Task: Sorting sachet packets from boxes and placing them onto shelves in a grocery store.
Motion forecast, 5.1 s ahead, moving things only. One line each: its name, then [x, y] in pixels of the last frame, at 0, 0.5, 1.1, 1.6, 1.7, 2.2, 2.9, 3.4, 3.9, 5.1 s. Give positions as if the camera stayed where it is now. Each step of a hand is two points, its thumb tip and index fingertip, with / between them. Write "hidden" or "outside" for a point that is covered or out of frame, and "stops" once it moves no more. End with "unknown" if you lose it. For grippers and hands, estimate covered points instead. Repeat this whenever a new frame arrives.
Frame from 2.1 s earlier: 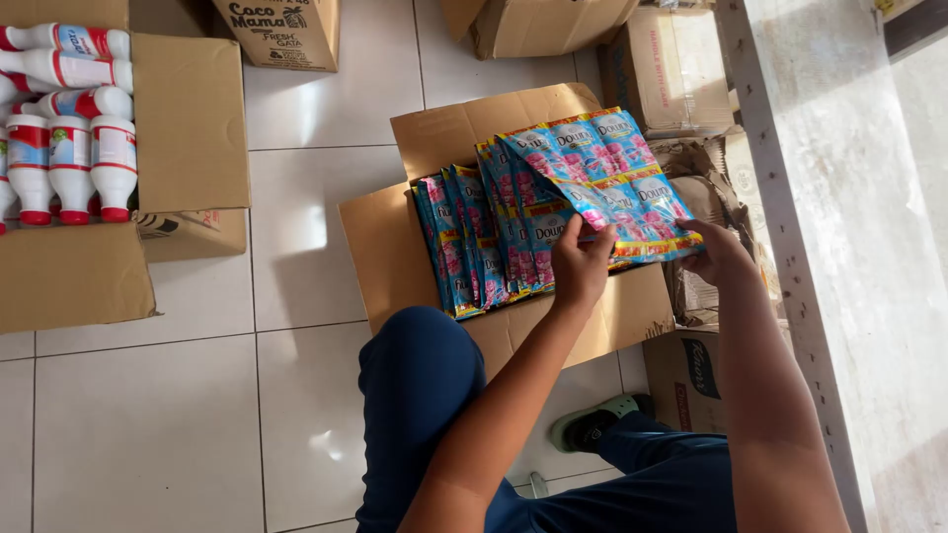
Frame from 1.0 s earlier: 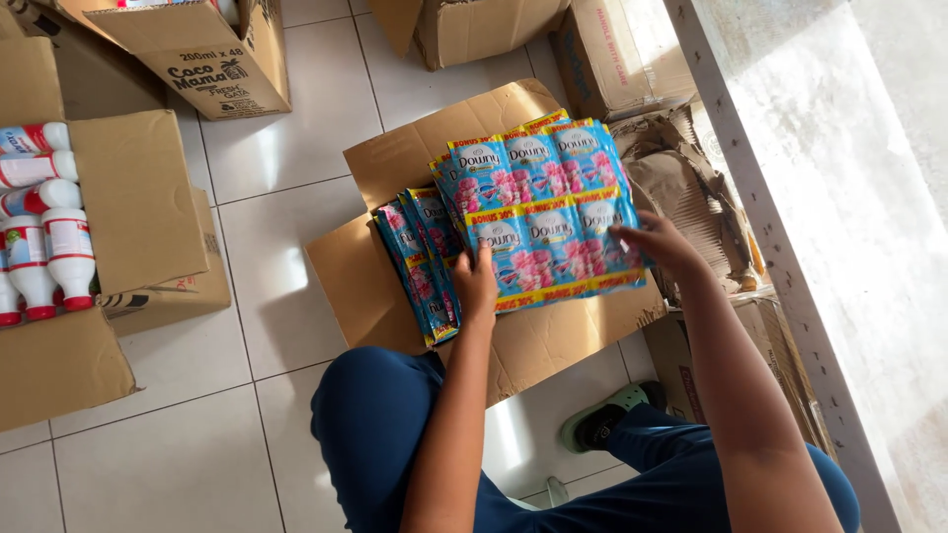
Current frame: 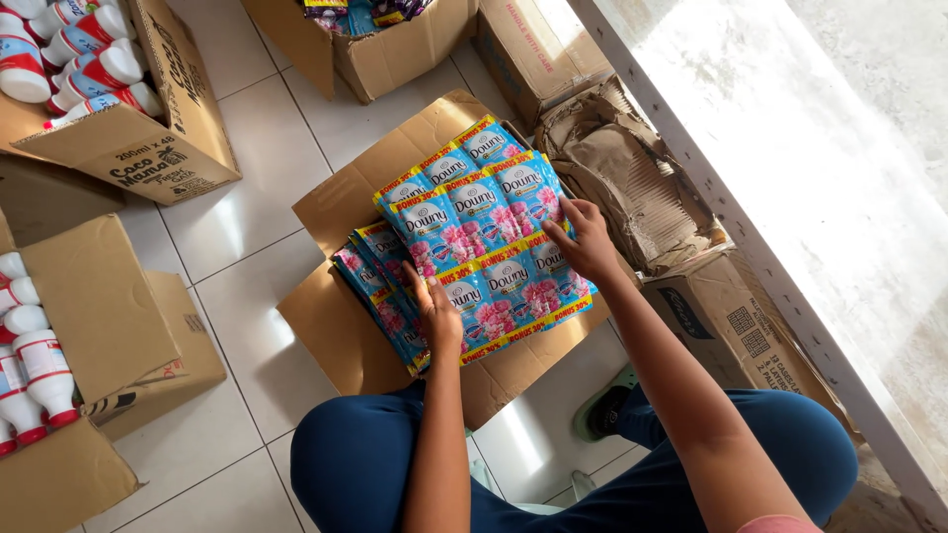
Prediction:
stack of blue Downy sachet sheets: [493, 258] [488, 247] [493, 254] [495, 263] [495, 263] [490, 261] [486, 261] [500, 280] [517, 284] outside
left hand: [430, 277]/[404, 261] [446, 261]/[417, 241] [438, 254]/[416, 249] [406, 247]/[419, 242] [411, 245]/[422, 239] [413, 244]/[418, 244] [397, 270]/[395, 267] [429, 283]/[424, 280] [445, 287]/[448, 273] outside
right hand: [547, 226]/[562, 196] [535, 192]/[546, 188] [522, 163]/[549, 157] [535, 166]/[541, 170] [535, 164]/[543, 167] [534, 158]/[542, 159] [544, 258]/[566, 252] [570, 264]/[557, 262] [595, 260]/[581, 250] outside

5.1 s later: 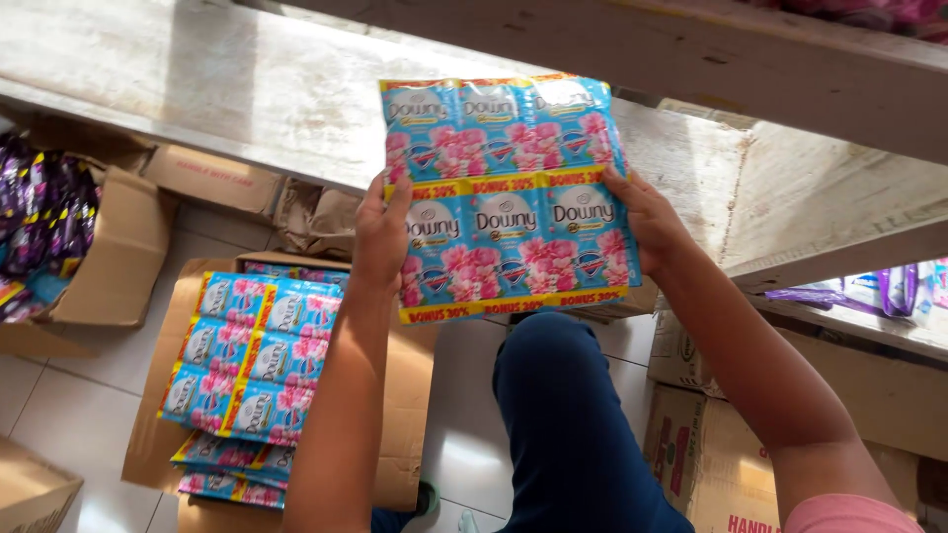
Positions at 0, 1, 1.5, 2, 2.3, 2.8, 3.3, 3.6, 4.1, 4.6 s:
stack of blue Downy sachet sheets: [507, 192] [618, 207] [618, 209] [619, 212] [639, 206] [664, 184] [652, 129] stops
stack of blue Downy sachet sheets: [252, 358] [252, 358] [252, 358] [252, 358] [252, 358] [252, 358] [252, 358] [298, 326] [308, 332] [320, 335]
left hand: [403, 180]/[412, 167] [590, 116]/[585, 106] [596, 115]/[594, 109] [598, 128]/[601, 125] [608, 130]/[608, 122] [611, 150]/[596, 118] [430, 235]/[427, 220] [263, 374]/[256, 369] [254, 408]/[261, 404] [252, 407]/[252, 416]
right hand: [608, 169]/[592, 169] [744, 143]/[748, 131] [746, 142]/[755, 130] [735, 153]/[742, 145] [724, 177]/[745, 155] [705, 183]/[726, 166] [600, 177]/[607, 152] [361, 281]/[348, 263] [295, 288]/[303, 264] [298, 305]/[324, 292]

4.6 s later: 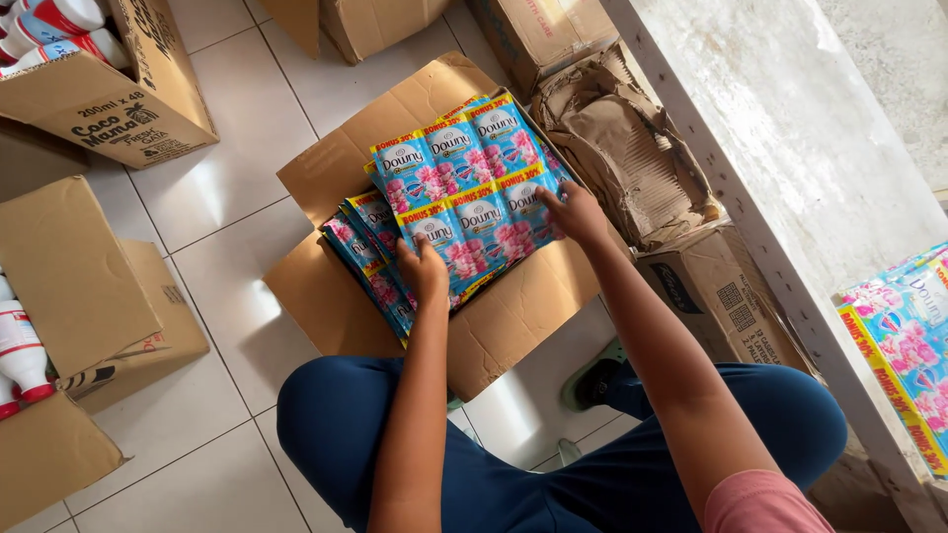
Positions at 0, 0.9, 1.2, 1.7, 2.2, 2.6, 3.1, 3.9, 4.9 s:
stack of blue Downy sachet sheets: [465, 195] [461, 219] [461, 221] [464, 223] [455, 224] [448, 232] [444, 234] [463, 234] [466, 244]
left hand: [418, 234]/[403, 235] [395, 239]/[400, 233] [399, 238]/[405, 241] [383, 236]/[390, 239] [385, 229]/[391, 235] [375, 243]/[376, 250] [381, 251]/[377, 255] [390, 234]/[401, 236] [398, 237]/[407, 234]
right hand: [538, 191]/[558, 197] [512, 181]/[524, 152] [527, 193]/[543, 178] [533, 203]/[538, 185] [515, 196]/[537, 188] [505, 214]/[527, 192] [509, 219]/[530, 197] [525, 218]/[519, 226] [539, 226]/[523, 229]

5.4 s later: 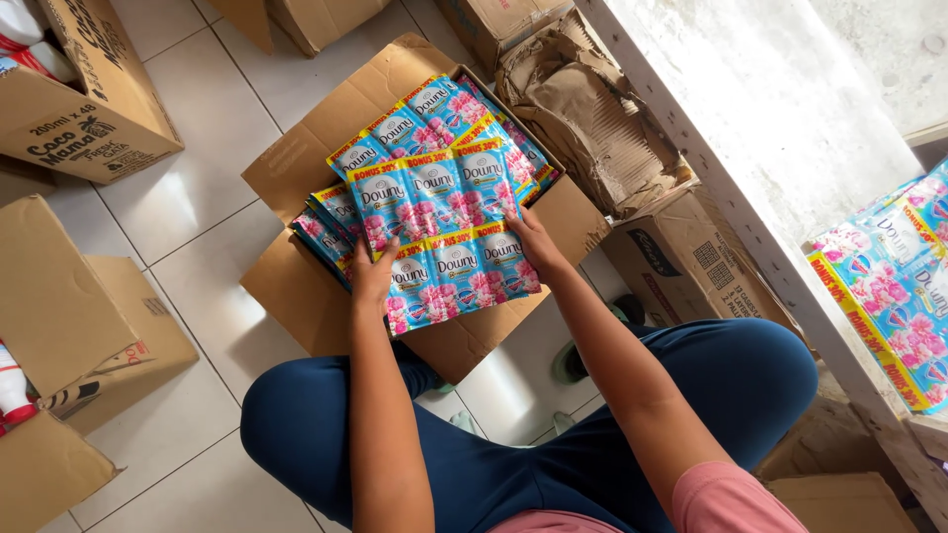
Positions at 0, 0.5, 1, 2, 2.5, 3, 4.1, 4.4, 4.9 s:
stack of blue Downy sachet sheets: [443, 238] [464, 238] [462, 207] [483, 195] [504, 197] [560, 210] outside [944, 359] [914, 358]
left hand: [396, 238]/[380, 225] [416, 237]/[394, 216] [424, 210]/[372, 176] [408, 204]/[394, 161] [418, 200]/[412, 173] [469, 217]/[457, 172] outside outside [935, 270]/outside
right hand: [508, 212]/[498, 206] [520, 222]/[515, 203] [513, 188]/[509, 166] [527, 189]/[517, 169] [569, 180]/[562, 159] [663, 196]/[657, 166] outside outside outside

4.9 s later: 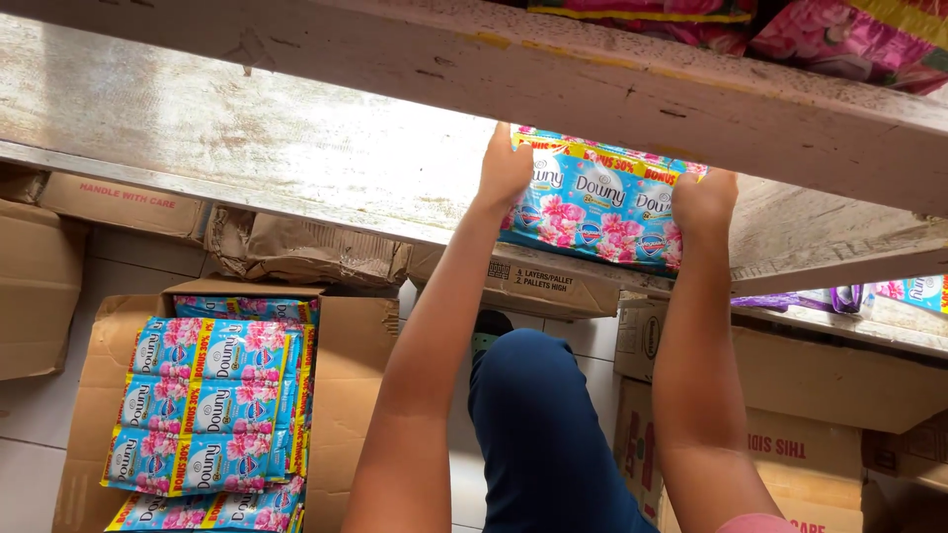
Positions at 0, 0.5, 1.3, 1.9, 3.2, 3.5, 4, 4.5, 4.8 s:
stack of blue Downy sachet sheets: [600, 192] [603, 206] [603, 212] [600, 178] [510, 194] stops
stack of blue Downy sachet sheets: [195, 404] [195, 404] [195, 404] [195, 404] [227, 377] [220, 372] [250, 367] [226, 364] [219, 367]
left hand: [522, 145]/[518, 111] [541, 145]/[544, 140] [536, 141]/[539, 131] [495, 141]/[492, 141] [182, 478]/[190, 468] [185, 465]/[195, 461] [243, 449]/[221, 473] [201, 457]/[207, 447] [177, 464]/[172, 452]
right hand: [695, 172]/[711, 151] [684, 182]/[696, 164] [639, 220]/[666, 198] [606, 243]/[622, 206] [223, 355]/[238, 322] [224, 339]/[231, 328] [264, 336]/[266, 312] [236, 336]/[252, 329] [232, 326]/[245, 323]

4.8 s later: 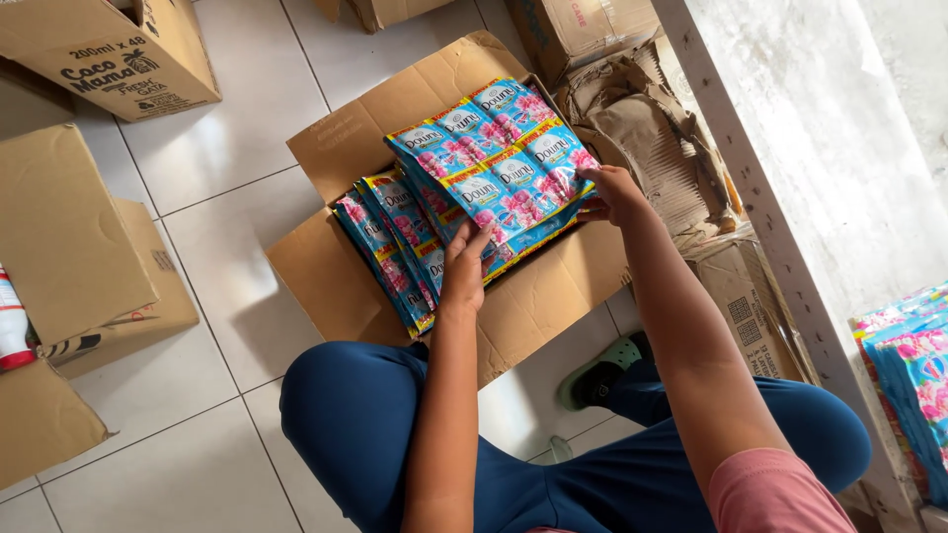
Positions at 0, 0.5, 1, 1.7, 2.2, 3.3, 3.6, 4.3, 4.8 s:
stack of blue Downy sachet sheets: [496, 166] [487, 170] [486, 210] [484, 218] [511, 262] [522, 274] [547, 272] [660, 287] [887, 357]
left hand: [487, 227]/[488, 213] [473, 212]/[468, 205] [456, 254]/[442, 241] [433, 243]/[431, 241] [472, 257]/[451, 247] [460, 246]/[461, 243] [476, 237]/[480, 245] [561, 242]/[560, 249] [779, 281]/[782, 258]
right hand: [579, 170]/[580, 175] [569, 175]/[576, 185] [562, 249]/[563, 242] [533, 192]/[554, 179] [573, 252]/[550, 266] [590, 275]/[582, 265] [616, 272]/[610, 259] [740, 313]/[745, 285] [946, 407]/outside

